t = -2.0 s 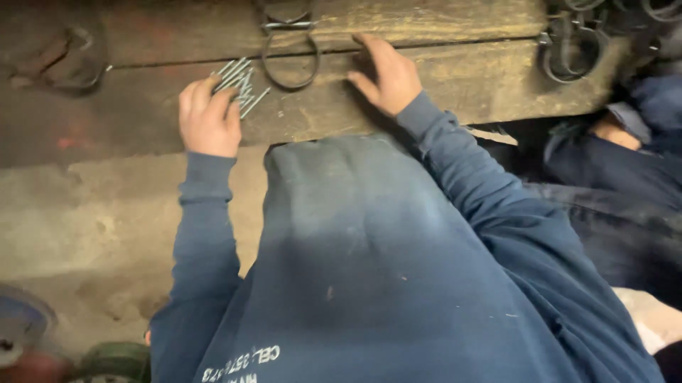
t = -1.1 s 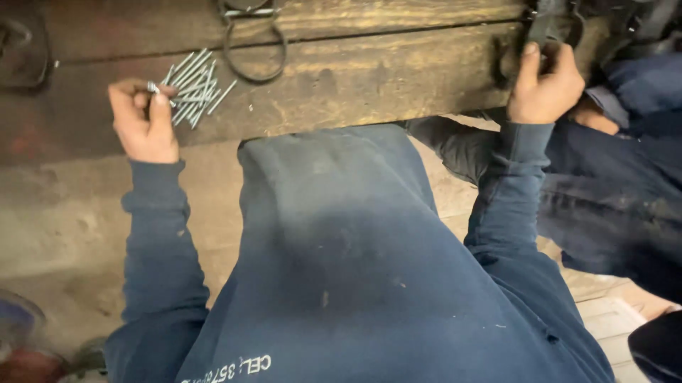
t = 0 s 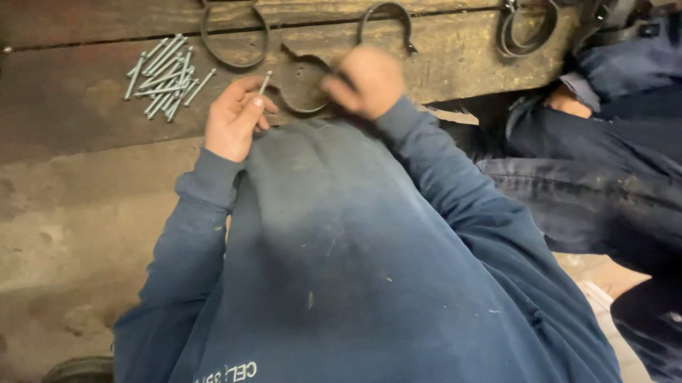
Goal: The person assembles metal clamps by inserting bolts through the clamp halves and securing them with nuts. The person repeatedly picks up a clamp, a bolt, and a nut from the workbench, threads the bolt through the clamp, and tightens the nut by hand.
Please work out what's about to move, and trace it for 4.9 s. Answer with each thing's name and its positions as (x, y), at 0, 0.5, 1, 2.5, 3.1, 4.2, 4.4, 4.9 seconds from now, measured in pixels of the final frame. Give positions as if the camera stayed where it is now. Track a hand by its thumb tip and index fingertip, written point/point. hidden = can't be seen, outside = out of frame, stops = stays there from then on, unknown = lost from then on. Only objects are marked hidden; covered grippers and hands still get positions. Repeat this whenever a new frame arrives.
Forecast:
black metal ring clamp: (305, 83) (292, 80) (292, 80) (296, 85) (301, 97) (295, 100) stops
long silver bolt: (263, 86) (279, 113) (297, 113) (251, 102) (266, 98) (281, 87) stops
small silver nut: (270, 73) (296, 104) (313, 107) hidden hidden hidden hidden hidden
left hand: (261, 97)/(265, 81) (284, 114)/(287, 103) (293, 116)/(289, 119) (250, 109)/(251, 103) (263, 104)/(264, 95) (279, 90)/(276, 84) stops
right hand: (328, 88)/(338, 67) (378, 57)/(390, 37) (314, 114)/(309, 91) (306, 79)/(314, 61) (306, 74)/(313, 65) (302, 94)/(304, 82) stops

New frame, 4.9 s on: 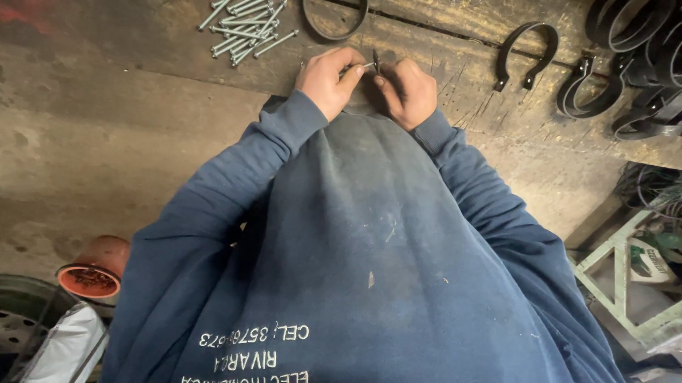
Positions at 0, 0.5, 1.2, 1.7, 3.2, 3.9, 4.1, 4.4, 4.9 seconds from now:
black metal ring clamp: (369, 83) (367, 86) (366, 98) (369, 98) (346, 99) (345, 103) (347, 106) (349, 108) (362, 109)
long silver bolt: (363, 66) (362, 69) (367, 80) (368, 81) (332, 83) (347, 87) (346, 88) (345, 90) (355, 103)
small silver nut: hidden hidden hidden hidden (379, 79) (367, 89) (368, 89) (373, 90) (381, 103)
left hand: (361, 66)/(360, 63) (363, 70)/(362, 63) (362, 82)/(373, 56) (368, 82)/(377, 65) (326, 83)/(338, 60) (340, 89)/(355, 70) (340, 91)/(357, 71) (346, 93)/(363, 67) (357, 106)/(379, 73)
right hand: (378, 79)/(385, 70) (378, 80)/(384, 70) (410, 86)/(404, 72) (393, 73)/(383, 56) (381, 96)/(386, 85) (369, 94)/(375, 81) (366, 93)/(375, 79) (370, 93)/(383, 78) (404, 66)/(401, 73)

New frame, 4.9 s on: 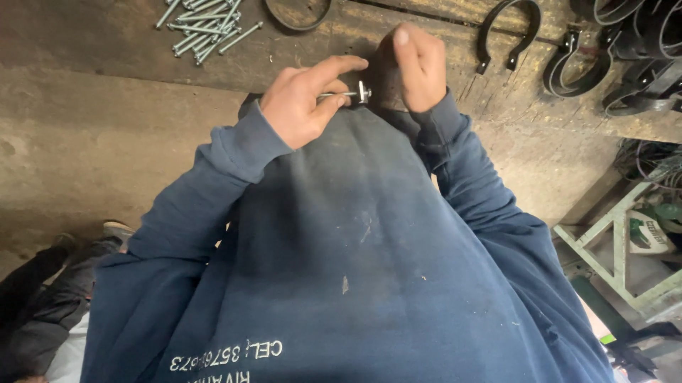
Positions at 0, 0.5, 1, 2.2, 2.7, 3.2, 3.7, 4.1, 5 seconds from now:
black metal ring clamp: (350, 100) (356, 103) (357, 102) (385, 75) (402, 19) (435, 2) outside (366, 4) outside
long silver bolt: (341, 95) (347, 98) (348, 96) (363, 72) (368, 32) outside outside outside outside
small silver nut: (369, 93) (372, 98) (374, 96) hidden hidden hidden outside outside outside
left hand: (344, 97)/(364, 60) (346, 102)/(367, 59) (351, 98)/(371, 59) (363, 76)/(377, 38) (380, 27)/outside (410, 9)/outside outside (330, 4)/outside outside
right hand: (392, 49)/(389, 57) (395, 106)/(383, 87) (382, 111)/(377, 80) (397, 71)/(392, 40) (418, 1)/outside outside outside outside outside

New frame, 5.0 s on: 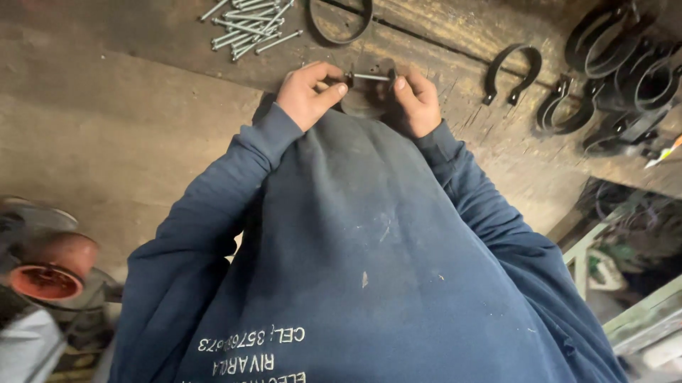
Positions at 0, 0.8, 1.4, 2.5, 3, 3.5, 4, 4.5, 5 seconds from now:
black metal ring clamp: (367, 98) (363, 89) outside hidden hidden hidden hidden hidden hidden
black metal ring clamp: (514, 71) (514, 71) (514, 71) (521, 104) (397, 102) (342, 88) (364, 111) (399, 110) (399, 110)
long silver bolt: hidden hidden hidden hidden hidden hidden hidden (327, 84) (340, 103)
small silver nut: hidden hidden hidden hidden hidden hidden hidden (356, 94) (365, 110)
left hand: (343, 90)/(343, 77) (344, 84)/(344, 57) (340, 81)/(340, 67) (346, 105)/(348, 95) (350, 106)/(354, 88) (233, 65)/(226, 45) (229, 50)/(227, 40) (299, 79)/(295, 60) (333, 114)/(334, 88)
right hand: (396, 85)/(385, 82) (390, 94)/(401, 79) outside (483, 104)/(513, 93) (403, 123)/(408, 95) (344, 124)/(358, 114) (363, 136)/(373, 129) (368, 110)/(354, 112) (371, 114)/(366, 111)

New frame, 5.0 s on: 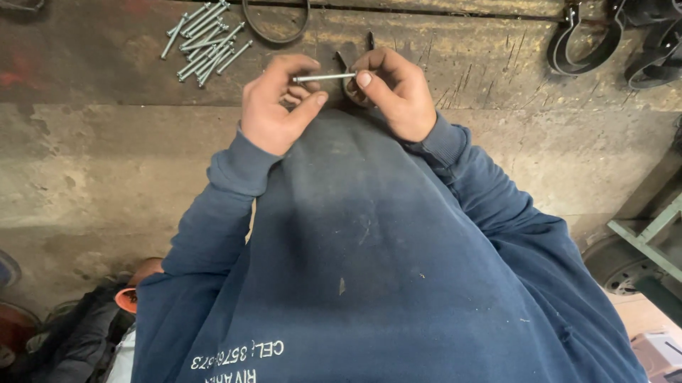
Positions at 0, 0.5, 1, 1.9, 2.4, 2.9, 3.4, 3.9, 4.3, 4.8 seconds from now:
black metal ring clamp: (362, 74) (362, 74) (362, 74) (336, 87) (323, 90) (315, 94) (316, 99) (318, 100) (316, 100) (324, 106)
long silver bolt: (325, 78) (330, 88) (330, 91) (313, 79) (316, 74) (324, 74) (331, 69) (335, 69) (339, 71) (346, 84)
left hand: (320, 93)/(311, 65) (323, 87)/(319, 86) (324, 88)/(320, 93) (308, 85)/(304, 83) (311, 79)/(308, 51) (322, 78)/(320, 76) (326, 75)/(325, 75) (328, 76)/(328, 73) (338, 74)/(334, 56) (341, 91)/(345, 68)
right hand: (363, 78)/(359, 75) (371, 83)/(361, 74) (376, 72)/(357, 75) (358, 70)/(370, 55) (355, 68)/(359, 57) (349, 76)/(353, 63) (352, 75)/(355, 65) (356, 75)/(358, 64) (359, 82)/(361, 68) (379, 78)/(367, 64)

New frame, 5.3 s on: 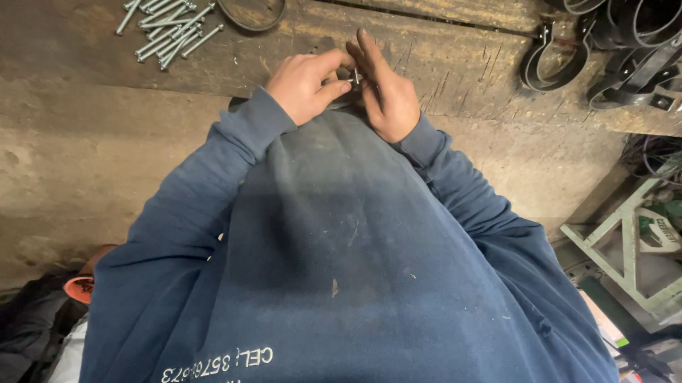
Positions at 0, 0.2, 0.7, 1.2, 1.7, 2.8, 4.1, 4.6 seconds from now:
small silver nut: hidden hidden (377, 71) (370, 72) (361, 84) stops
left hand: (348, 85)/(350, 66) (348, 84)/(349, 64) (347, 83)/(348, 66) (349, 82)/(350, 62) (349, 85)/(350, 71) (348, 91)/(353, 74) (350, 96)/(359, 57) (348, 96)/(360, 54)
right hand: (374, 85)/(365, 31) (373, 85)/(367, 32) (384, 67)/(383, 52) (380, 74)/(374, 61) (366, 85)/(368, 72) (364, 93)/(366, 78) (364, 92)/(370, 86) (387, 98)/(373, 79)

